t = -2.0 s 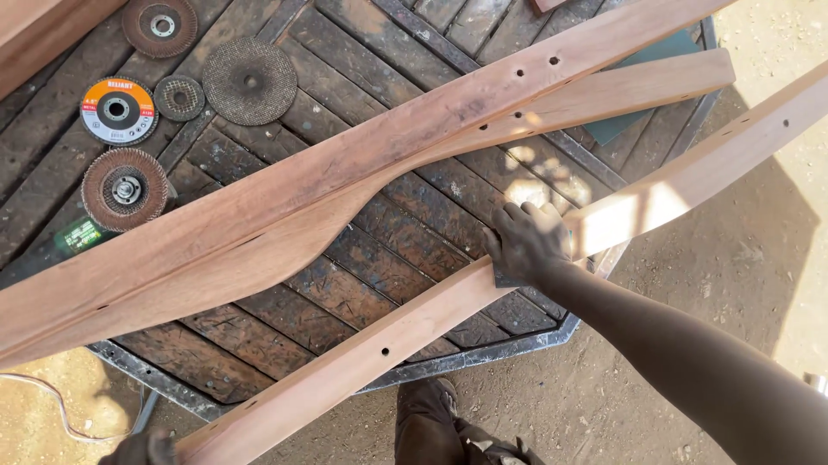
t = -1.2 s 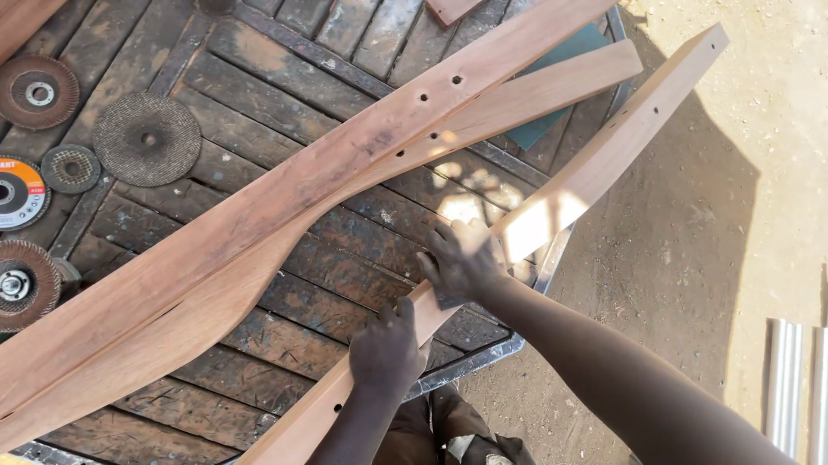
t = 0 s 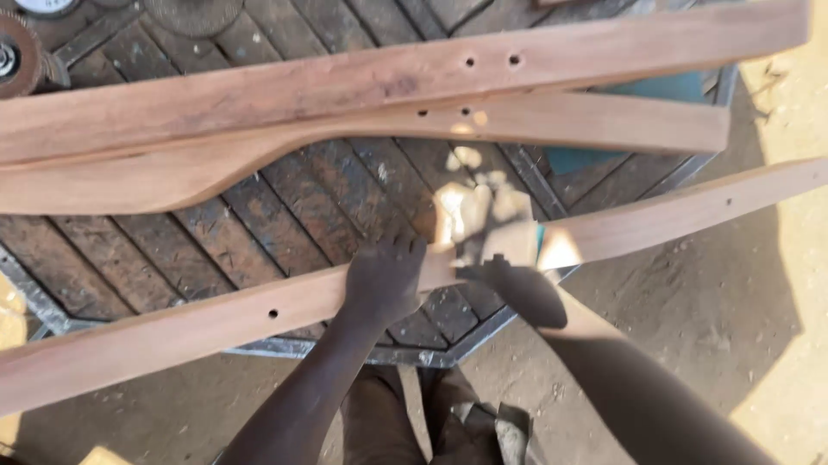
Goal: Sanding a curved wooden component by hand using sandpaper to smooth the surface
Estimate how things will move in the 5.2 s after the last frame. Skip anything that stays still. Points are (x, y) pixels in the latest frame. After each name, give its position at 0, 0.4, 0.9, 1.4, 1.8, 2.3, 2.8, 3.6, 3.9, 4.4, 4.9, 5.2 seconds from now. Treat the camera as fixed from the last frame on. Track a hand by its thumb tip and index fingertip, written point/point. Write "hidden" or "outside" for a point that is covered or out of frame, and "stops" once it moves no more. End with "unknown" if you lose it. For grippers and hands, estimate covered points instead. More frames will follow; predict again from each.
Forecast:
long curved wooden piece with drilled holes: (323, 296) (334, 288) (170, 299) (188, 266) (171, 285) (183, 279) (175, 296) (205, 300) (207, 310) (260, 302) (251, 322) (224, 331)
folded teal and gray sandpaper: (533, 244) (542, 232) (392, 281) (336, 285) (395, 292) (391, 313) (431, 317) (531, 324) (459, 346) (628, 323) (525, 352) (523, 355)
left hand: (419, 284)/(417, 248) (426, 286)/(418, 249) (259, 313)/(224, 291) (248, 278)/(198, 295) (291, 289)/(264, 266) (282, 305)/(268, 274) (268, 297)/(265, 278) (206, 309)/(213, 271) (262, 321)/(230, 278) (386, 347)/(402, 305) (407, 334)/(423, 306) (390, 339)/(409, 300)
right hand: (471, 223)/(477, 215) (476, 228)/(470, 211) (301, 258)/(328, 245) (299, 241)/(333, 232) (302, 276)/(329, 262) (340, 277)/(369, 268) (398, 268)/(417, 275) (542, 291)/(546, 272) (463, 288)/(469, 302) (649, 293)/(644, 300) (526, 310)/(535, 308) (518, 313)/(531, 305)

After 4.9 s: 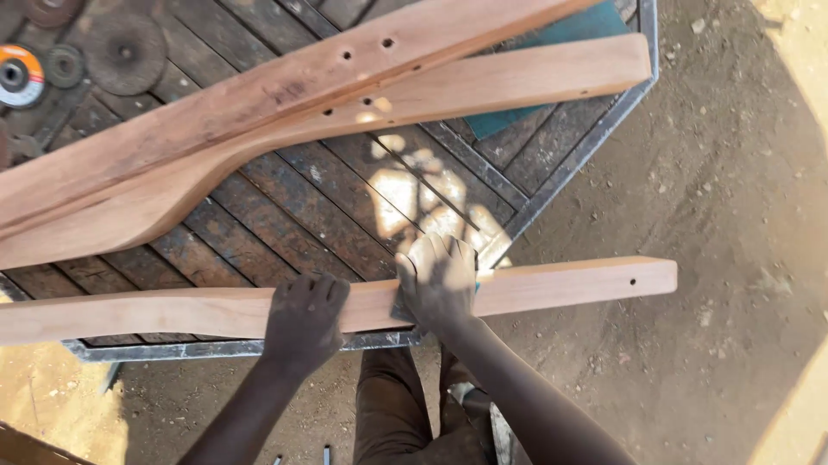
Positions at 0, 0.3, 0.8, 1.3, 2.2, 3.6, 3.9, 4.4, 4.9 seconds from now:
long curved wooden piece with drilled holes: (136, 313) (115, 323) (80, 311) (114, 283) (76, 294) (61, 362) (174, 313) (165, 324) (186, 307)
folded teal and gray sandpaper: (409, 305) (396, 306) (325, 247) (501, 182) (419, 181) (392, 234) (490, 181) (492, 211) (499, 212)
left hand: (332, 312)/(340, 283) (317, 319)/(325, 279) (275, 283)/(255, 245) (317, 256)/(304, 233) (324, 261)/(311, 222) (183, 224)/(137, 249) (288, 243)/(266, 295) (431, 227)/(419, 239) (418, 231)/(418, 232)
right hand: (397, 265)/(421, 263) (376, 267)/(403, 259) (293, 199)/(323, 198) (494, 130)/(506, 137) (379, 140)/(397, 154) (381, 231)/(373, 223) (488, 171)/(467, 139) (484, 208)/(456, 172) (493, 210)/(461, 185)

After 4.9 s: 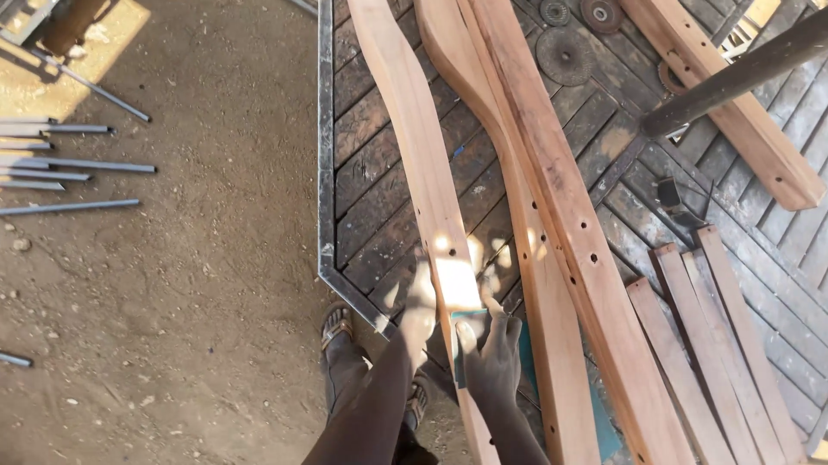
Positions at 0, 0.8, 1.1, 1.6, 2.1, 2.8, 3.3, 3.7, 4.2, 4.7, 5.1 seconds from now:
long curved wooden piece with drilled holes: (386, 54) (386, 67) (391, 63) (382, 57) (375, 49) (393, 65) (399, 68) (377, 66) (382, 54) (371, 56) outside
folded teal and gray sandpaper: (466, 336) (449, 256) (430, 151) (419, 101) (417, 94) (428, 151) (424, 123) (446, 202) (432, 193) (433, 216) (388, 15)
left hand: (418, 265)/(418, 265) (419, 214)/(447, 226) (418, 218)/(446, 230) (428, 216)/(449, 229) (422, 204)/(447, 220) (424, 229)/(443, 238) (434, 243)/(449, 248) (416, 223)/(426, 222) (413, 214)/(427, 213) (400, 193)/(428, 205) (411, 187)/(456, 182)
right hand: (472, 329)/(487, 302) (444, 239)/(466, 224) (414, 138)/(445, 125) (406, 84)/(433, 83) (405, 75)/(433, 72) (417, 130)/(434, 136) (418, 106)/(439, 106) (447, 190)/(458, 180) (418, 170)/(448, 155) (420, 191)/(450, 175) (377, 4)/(402, 7)

